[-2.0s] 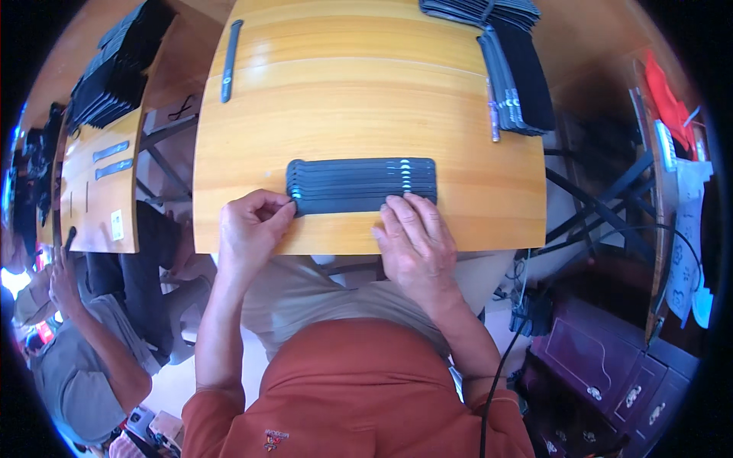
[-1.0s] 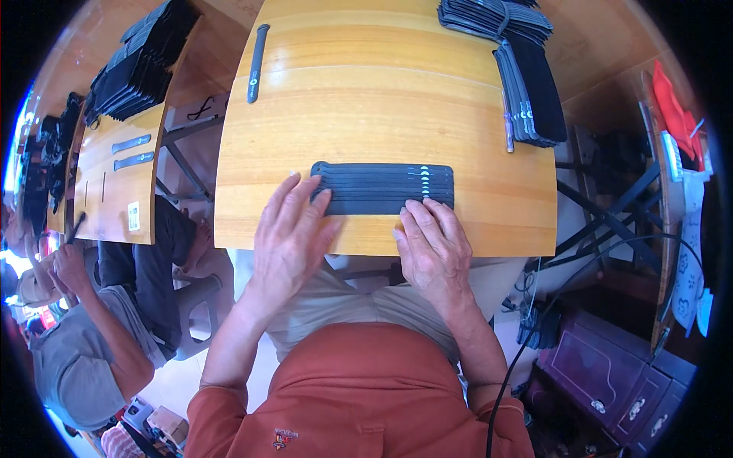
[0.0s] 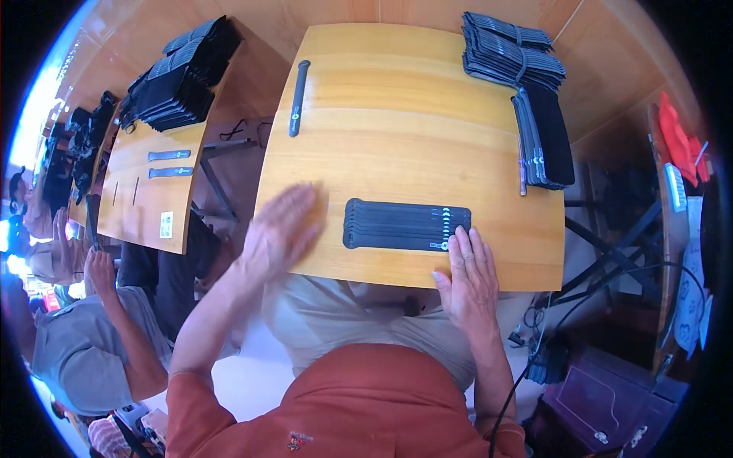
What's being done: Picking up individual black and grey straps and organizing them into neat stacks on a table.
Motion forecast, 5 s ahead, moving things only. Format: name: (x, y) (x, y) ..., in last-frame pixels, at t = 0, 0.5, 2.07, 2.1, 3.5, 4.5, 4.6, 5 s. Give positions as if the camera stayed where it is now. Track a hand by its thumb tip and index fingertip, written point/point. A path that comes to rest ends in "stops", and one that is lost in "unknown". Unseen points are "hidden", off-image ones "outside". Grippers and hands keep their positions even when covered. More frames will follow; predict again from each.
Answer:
grey strap with logo: (298, 98) (298, 135) (321, 295) (326, 293) (408, 248) stops
left hand: (323, 235)/(317, 200) (309, 204)/(296, 175) (286, 272)/(300, 269) (286, 270)/(299, 266) (342, 242)/(340, 240) stops
right hand: (436, 274)/(452, 238) (435, 271)/(451, 238) (370, 327)/(365, 314) (377, 326)/(374, 310) (470, 256)/(469, 246) stops

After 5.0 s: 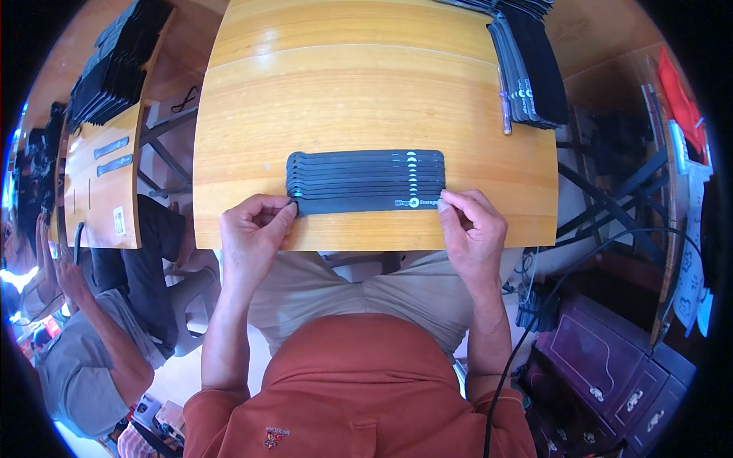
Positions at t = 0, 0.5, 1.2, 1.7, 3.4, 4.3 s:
right hand: (444, 204)/(443, 195) (444, 204)/(443, 195) (444, 204)/(443, 195) (445, 205)/(443, 195) (447, 210)/(445, 195) (371, 219)/(371, 203)

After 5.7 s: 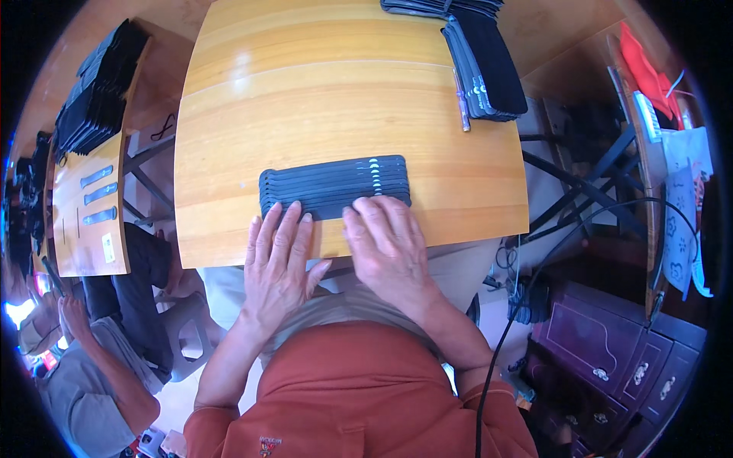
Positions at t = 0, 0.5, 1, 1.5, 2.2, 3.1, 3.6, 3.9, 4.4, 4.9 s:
left hand: (324, 258)/(303, 216) (370, 246)/(368, 201) unknown
right hand: (355, 234)/(352, 212) (400, 215)/(396, 195) (400, 212)/(397, 201) (399, 208)/(403, 208) (395, 208)/(403, 204) (323, 174)/(328, 139) unknown

